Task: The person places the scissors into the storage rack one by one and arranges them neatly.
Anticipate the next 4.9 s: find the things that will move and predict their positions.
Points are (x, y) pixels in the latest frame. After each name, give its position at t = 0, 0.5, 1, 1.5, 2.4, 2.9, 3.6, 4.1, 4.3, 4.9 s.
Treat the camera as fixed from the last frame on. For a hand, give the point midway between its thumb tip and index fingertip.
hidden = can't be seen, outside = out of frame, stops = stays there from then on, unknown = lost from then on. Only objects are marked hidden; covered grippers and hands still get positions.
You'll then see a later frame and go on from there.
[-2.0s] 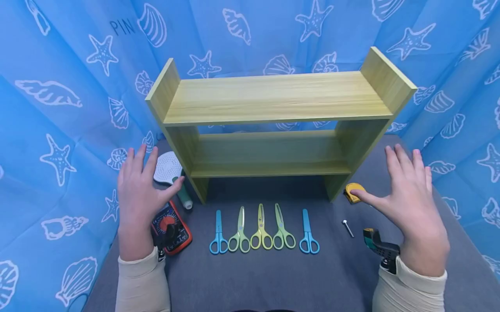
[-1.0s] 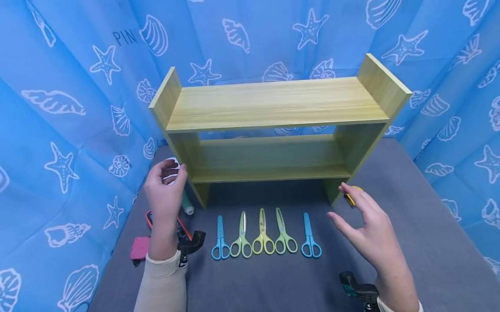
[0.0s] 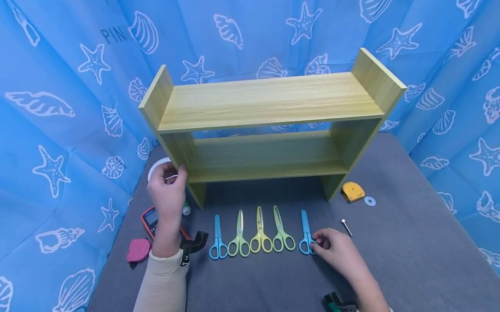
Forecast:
blue scissors with blade cap: (307, 235) (308, 236) (324, 225) (339, 204) (314, 112) (257, 79) (181, 96) (176, 105) stops
right hand: (317, 243) (321, 245) (338, 237) (355, 217) (333, 123) (275, 89) (200, 104) (194, 110) (192, 101) (233, 111)

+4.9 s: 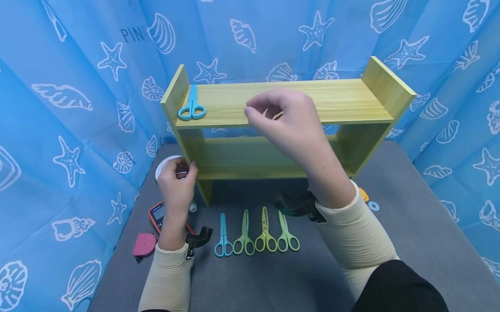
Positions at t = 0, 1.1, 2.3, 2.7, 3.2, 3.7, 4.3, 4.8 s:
light green scissors: (285, 232) (285, 232) (285, 232) (286, 233) (292, 237) (306, 236) (328, 222) (343, 199)
right hand: (252, 110) (310, 190) (300, 239) (299, 241) (307, 244) (323, 245) (345, 232) (364, 210)

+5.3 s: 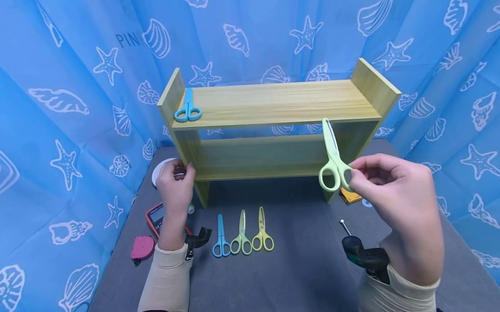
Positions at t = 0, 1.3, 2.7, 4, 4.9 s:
light green scissors: (334, 159) (230, 89) (216, 105) stops
right hand: (357, 171) (247, 98) (261, 113) (305, 194) (278, 231)

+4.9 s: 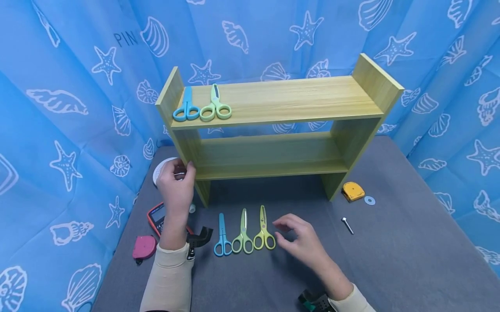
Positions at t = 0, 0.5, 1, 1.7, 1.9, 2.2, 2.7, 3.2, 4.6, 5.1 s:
yellow scissors: (263, 231) (263, 231) (263, 231) (273, 232) (279, 230) (288, 224) (302, 213) (319, 180) (249, 94) (247, 101)
right hand: (279, 230) (276, 235) (276, 239) (288, 240) (295, 238) (305, 231) (321, 222) (338, 191) (268, 102) (265, 102)

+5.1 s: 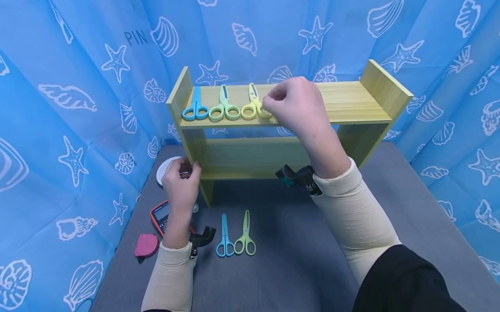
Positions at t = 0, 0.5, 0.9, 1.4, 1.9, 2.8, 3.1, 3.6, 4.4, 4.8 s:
light green scissors: (245, 235) (245, 235) (245, 235) (245, 235) (245, 235) (245, 235) (245, 235) (244, 235) (271, 229) (289, 223)
right hand: (275, 104) (296, 110) (319, 132) (311, 164) (294, 195) (269, 230) (259, 239) (256, 246) (287, 239) (305, 232)

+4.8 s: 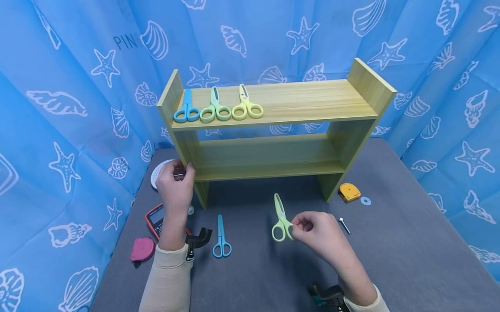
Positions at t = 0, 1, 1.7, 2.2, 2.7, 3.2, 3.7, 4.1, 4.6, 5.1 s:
light green scissors: (283, 220) (326, 184) (314, 108) (282, 96) (277, 101) stops
right hand: (299, 229) (346, 195) (334, 118) (302, 103) (300, 97) (322, 105) (329, 138) (324, 160) (303, 190) (270, 218)

